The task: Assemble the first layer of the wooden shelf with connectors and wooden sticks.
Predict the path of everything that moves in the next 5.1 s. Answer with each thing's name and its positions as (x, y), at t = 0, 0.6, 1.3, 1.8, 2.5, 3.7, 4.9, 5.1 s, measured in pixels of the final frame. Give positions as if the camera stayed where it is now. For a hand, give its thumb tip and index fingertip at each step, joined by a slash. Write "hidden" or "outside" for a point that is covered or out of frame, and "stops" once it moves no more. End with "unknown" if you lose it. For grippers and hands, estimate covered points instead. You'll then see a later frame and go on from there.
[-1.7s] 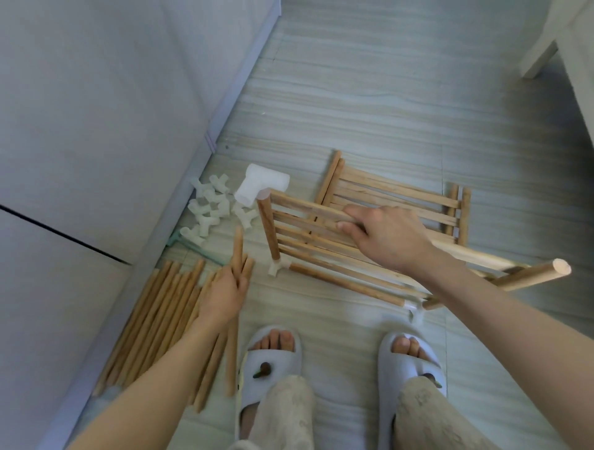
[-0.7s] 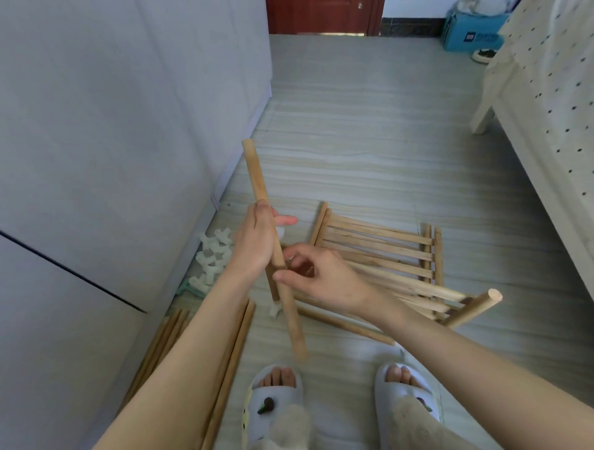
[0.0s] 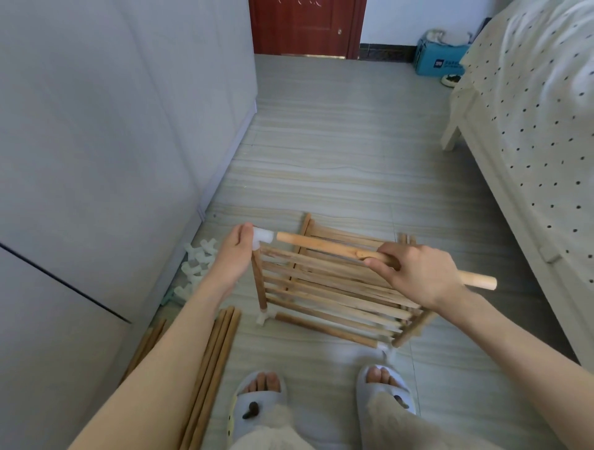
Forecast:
slatted wooden shelf panel: (334, 289) (333, 291) (327, 285) (327, 277) (322, 269) (325, 273) (374, 337) (374, 337)
wooden stick: (381, 259) (364, 266) (360, 263) (350, 246) (356, 232) (363, 225) (391, 283) (391, 283)
white plastic connector: hidden hidden hidden hidden hidden (242, 278) (365, 274) (378, 274)
left hand: (248, 222)/(259, 229) (243, 227)/(258, 239) (244, 236)/(257, 247) (243, 233)/(248, 227) (249, 220)/(261, 221) (234, 278)/(230, 271) (346, 271)/(347, 259) (347, 277)/(348, 253)
right hand: (363, 256)/(374, 259) (356, 268)/(362, 267) (344, 263)/(343, 258) (333, 243)/(332, 251) (312, 272)/(307, 241) (314, 250)/(313, 245) (360, 268)/(352, 265) (363, 274)/(362, 271)

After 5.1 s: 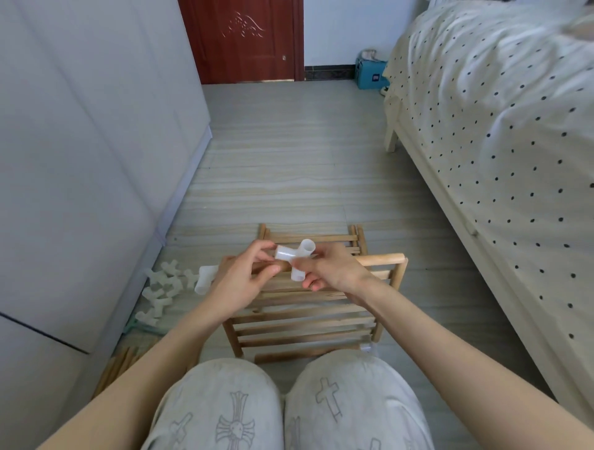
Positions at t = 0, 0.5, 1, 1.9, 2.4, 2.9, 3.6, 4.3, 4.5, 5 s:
slatted wooden shelf panel: (306, 315) (313, 310) (314, 310) (332, 286) (281, 280) (254, 298) (244, 314) (231, 311) (231, 305) (231, 304)
wooden stick: (316, 265) (312, 265) (309, 270) (292, 244) (319, 233) (269, 248) (256, 265) (248, 271) stops
white plastic connector: (297, 256) (435, 245) (418, 256) (390, 208) (377, 231) (362, 257) (345, 262) (327, 264) (322, 261) (313, 257)
left hand: (280, 266)/(279, 245) (313, 269)/(307, 263) (306, 270)/(300, 262) (286, 247)/(288, 248) (209, 196)/(229, 203) (171, 238)/(173, 249) (159, 261)/(169, 275) (172, 251)/(192, 273) (177, 248)/(213, 266) (178, 255)/(195, 274)
right hand: (289, 260)/(290, 259) (419, 252)/(424, 236) (417, 256)/(413, 246) (418, 200)/(399, 196) (275, 213)/(270, 199) (209, 245)/(205, 233) (195, 270)/(191, 261) (203, 287)/(220, 284) (202, 288)/(220, 286) (206, 292)/(227, 286)

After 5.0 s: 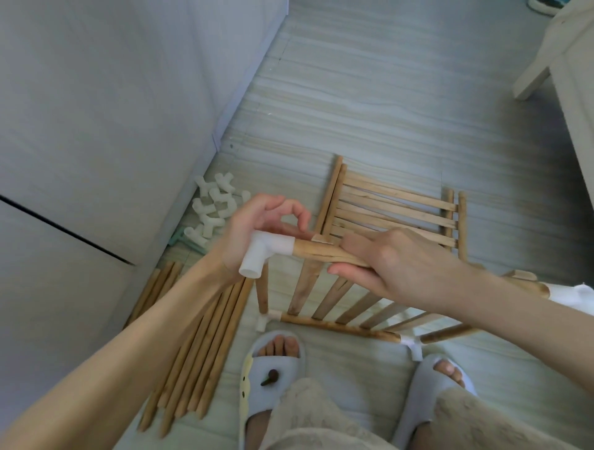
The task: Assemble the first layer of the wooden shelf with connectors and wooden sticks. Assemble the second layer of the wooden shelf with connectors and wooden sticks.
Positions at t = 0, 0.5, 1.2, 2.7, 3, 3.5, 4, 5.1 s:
slatted wooden shelf panel: (367, 304) (402, 259) (540, 321) (449, 265) (443, 259) (427, 258) (412, 244) (365, 350)
wooden stick: (418, 269) (505, 226) (453, 255) (472, 229) (465, 226) (457, 214) (444, 165) outside
white plastic connector: (575, 298) outside outside outside outside outside (561, 198) outside
left hand: (287, 199)/(304, 233) (319, 153)/(326, 208) (580, 216)/(560, 296) (368, 166)/(385, 185) (345, 153)/(371, 193) (327, 164)/(356, 166) (332, 181)/(332, 177) (296, 285)/(297, 284)
right hand: (326, 270)/(352, 267) (478, 178)/(440, 203) outside (593, 237)/(562, 256) outside/(553, 277) outside/(566, 232) (519, 234)/(505, 238) (451, 328)/(451, 336)

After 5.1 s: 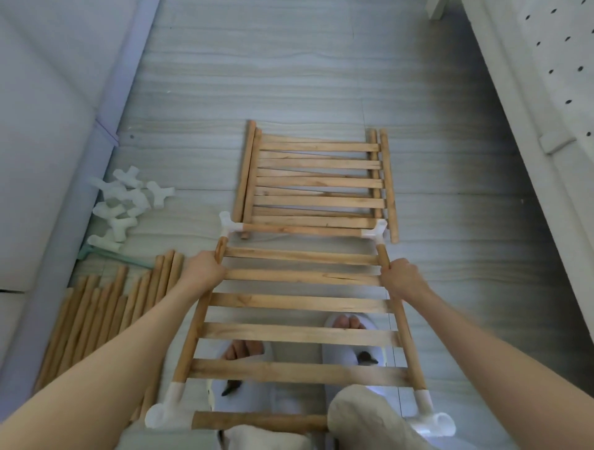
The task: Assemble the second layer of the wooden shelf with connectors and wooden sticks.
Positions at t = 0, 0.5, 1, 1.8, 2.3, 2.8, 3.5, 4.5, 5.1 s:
slatted wooden shelf panel: (299, 314) (304, 280) (305, 255) (302, 235) (301, 228) (297, 223) stops
wooden stick: (302, 422) (307, 372) (314, 342) (307, 307) (306, 297) (300, 299) stops
white plastic connector: (431, 420) (422, 371) (428, 333) (390, 302) (376, 292) hidden hidden hidden (378, 292)
wooden stick: hidden hidden hidden hidden hidden hidden hidden (97, 282) (254, 167)
wooden stick: hidden hidden hidden hidden hidden hidden hidden (88, 280) (212, 210)
wooden stick: hidden hidden hidden hidden hidden hidden hidden (106, 286) (220, 225)
wooden stick: hidden hidden hidden hidden hidden hidden hidden (102, 291) (213, 231)
left hand: (216, 267)/(221, 266) (226, 231)/(229, 233) (227, 210)/(235, 206) (228, 203)/(232, 202) (226, 238)/(221, 223) (82, 343)/(65, 318) (90, 328)/(56, 322) (119, 264)/(102, 253) (215, 180)/(215, 192)
right hand: (386, 270)/(388, 277) (383, 241)/(383, 247) (378, 209)/(379, 219) (367, 194)/(372, 198) (318, 241)/(323, 221) (192, 282)/(199, 267) (200, 306)/(202, 270) (187, 293)/(199, 278) (263, 197)/(267, 198)

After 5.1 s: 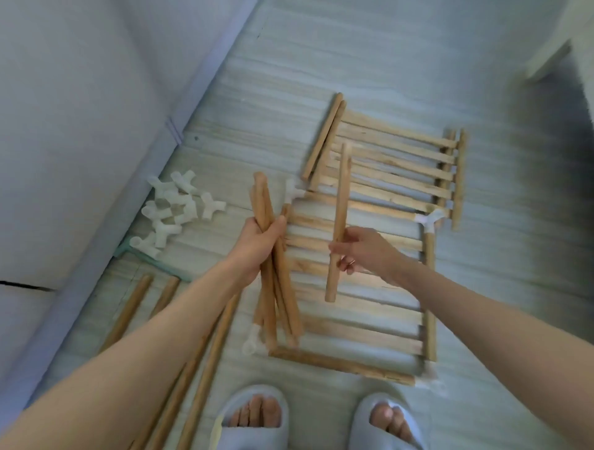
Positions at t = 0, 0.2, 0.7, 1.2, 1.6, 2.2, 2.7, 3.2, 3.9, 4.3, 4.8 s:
wooden stick: (339, 223) (475, 185) (515, 186) (493, 173) (493, 174) (486, 181) stops
wooden stick: (280, 260) (320, 237) (335, 234) (326, 239) (326, 221) (314, 203) (341, 133) (301, 127) (292, 133) stops
wooden stick: (275, 264) (310, 241) (322, 238) (313, 242) (312, 225) (300, 212) (243, 216) (237, 230) (247, 228) (299, 246) (365, 319)
wooden stick: (265, 269) (301, 243) (316, 239) (306, 243) (305, 227) (292, 211) (234, 218) (228, 230) (239, 229) (280, 246) (190, 338)
left hand: (282, 215)/(278, 226) (315, 196)/(303, 205) (325, 201)/(318, 205) (314, 207)/(308, 215) (312, 197)/(308, 202) (307, 190)/(312, 192) (235, 189)/(236, 188) (233, 203)/(236, 201) (246, 201)/(248, 201) (303, 213)/(312, 208) (196, 301)/(206, 309)
right hand: (329, 246)/(334, 249) (429, 204)/(432, 205) (471, 199)/(472, 199) (454, 197)/(458, 199) (453, 199)/(453, 201) (314, 243)/(314, 240) (307, 164)/(309, 163) (289, 162)/(292, 160) (291, 217)/(289, 212) (309, 288)/(311, 285) (331, 349)/(329, 342)

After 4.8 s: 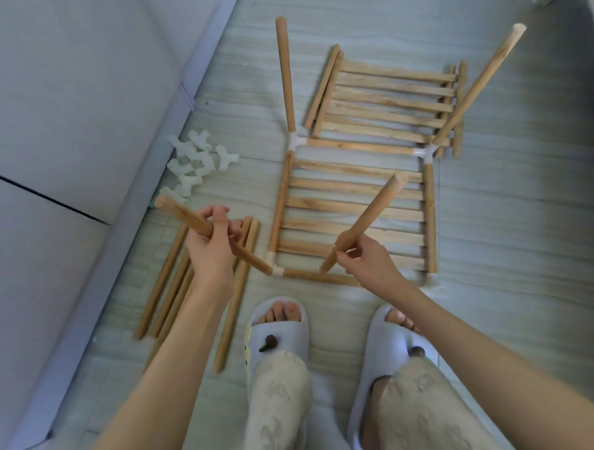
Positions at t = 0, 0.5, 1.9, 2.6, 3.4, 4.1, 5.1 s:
wooden stick: (364, 223) (375, 233) (490, 298) (491, 302) (498, 301) (506, 272) hidden
wooden stick: (215, 235) (235, 243) (246, 253) (241, 255) (248, 247) (267, 221) (281, 233)
left hand: (217, 207)/(226, 210) (252, 220)/(254, 227) (256, 230)/(260, 240) (256, 233)/(261, 242) (264, 256)/(269, 248) (279, 226)/(281, 223) (231, 233)/(233, 219)
right hand: (337, 252)/(334, 246) (346, 260)/(340, 251) (479, 305)/(457, 286) (449, 294)/(459, 304) (460, 294)/(463, 308) (469, 273)/(473, 268) (318, 223)/(317, 206)

